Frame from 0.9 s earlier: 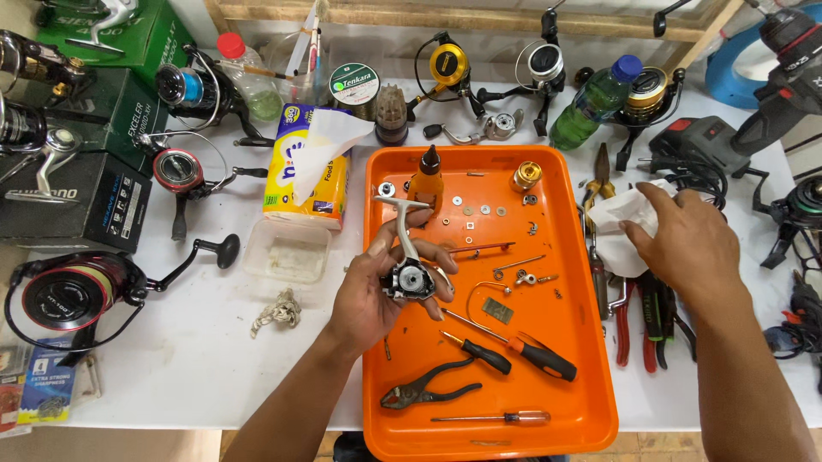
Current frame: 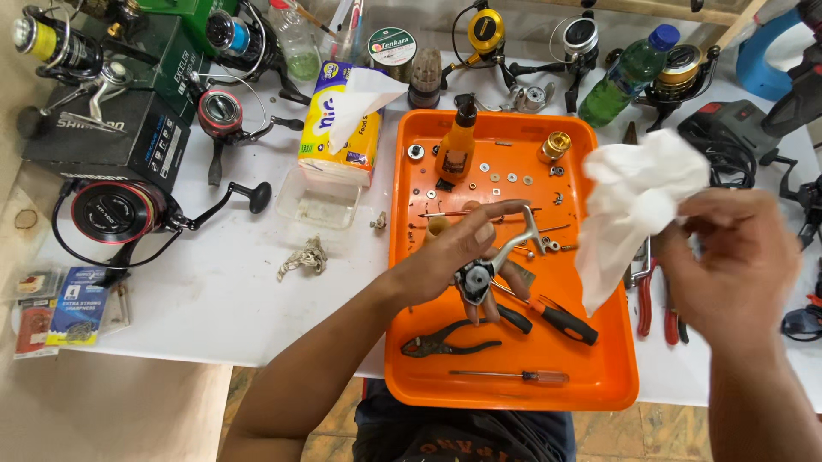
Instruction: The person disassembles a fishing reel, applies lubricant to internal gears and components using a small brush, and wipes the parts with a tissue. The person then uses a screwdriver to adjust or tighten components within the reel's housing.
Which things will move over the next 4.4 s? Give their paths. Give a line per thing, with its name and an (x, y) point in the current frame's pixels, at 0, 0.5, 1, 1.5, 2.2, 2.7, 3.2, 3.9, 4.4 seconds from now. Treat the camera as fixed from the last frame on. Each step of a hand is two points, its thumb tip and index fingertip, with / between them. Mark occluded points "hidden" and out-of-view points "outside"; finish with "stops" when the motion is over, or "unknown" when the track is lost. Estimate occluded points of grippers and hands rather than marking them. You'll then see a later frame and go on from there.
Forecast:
silver open fishing reel body: (479, 273) (487, 290) (488, 274) (483, 256) (464, 228) (461, 229) (470, 229) (476, 239) (481, 242)
crumpled white tissue: (632, 199) (515, 259) (682, 180) (684, 193) (658, 194) stops
small black and orange screwdriver with gold collar: (509, 314) (509, 314) (509, 314) (509, 314) (501, 302) (528, 287) (541, 219) (526, 219) (537, 218)
left hand: (491, 228)/(528, 208) (513, 240)/(533, 277) (486, 205)/(522, 257) (463, 184)/(514, 227) (442, 171)/(486, 181) (436, 166)/(487, 183) (443, 171)/(487, 181) (453, 179)/(498, 194) (460, 188)/(498, 192)
right hand: (672, 217)/(690, 208) (513, 253)/(510, 207) (709, 156)/(709, 193) (697, 192)/(698, 172) (507, 311)/(515, 300) (535, 309)/(539, 294) (546, 271)/(544, 253) (526, 272)/(528, 254) (535, 269)/(537, 256)

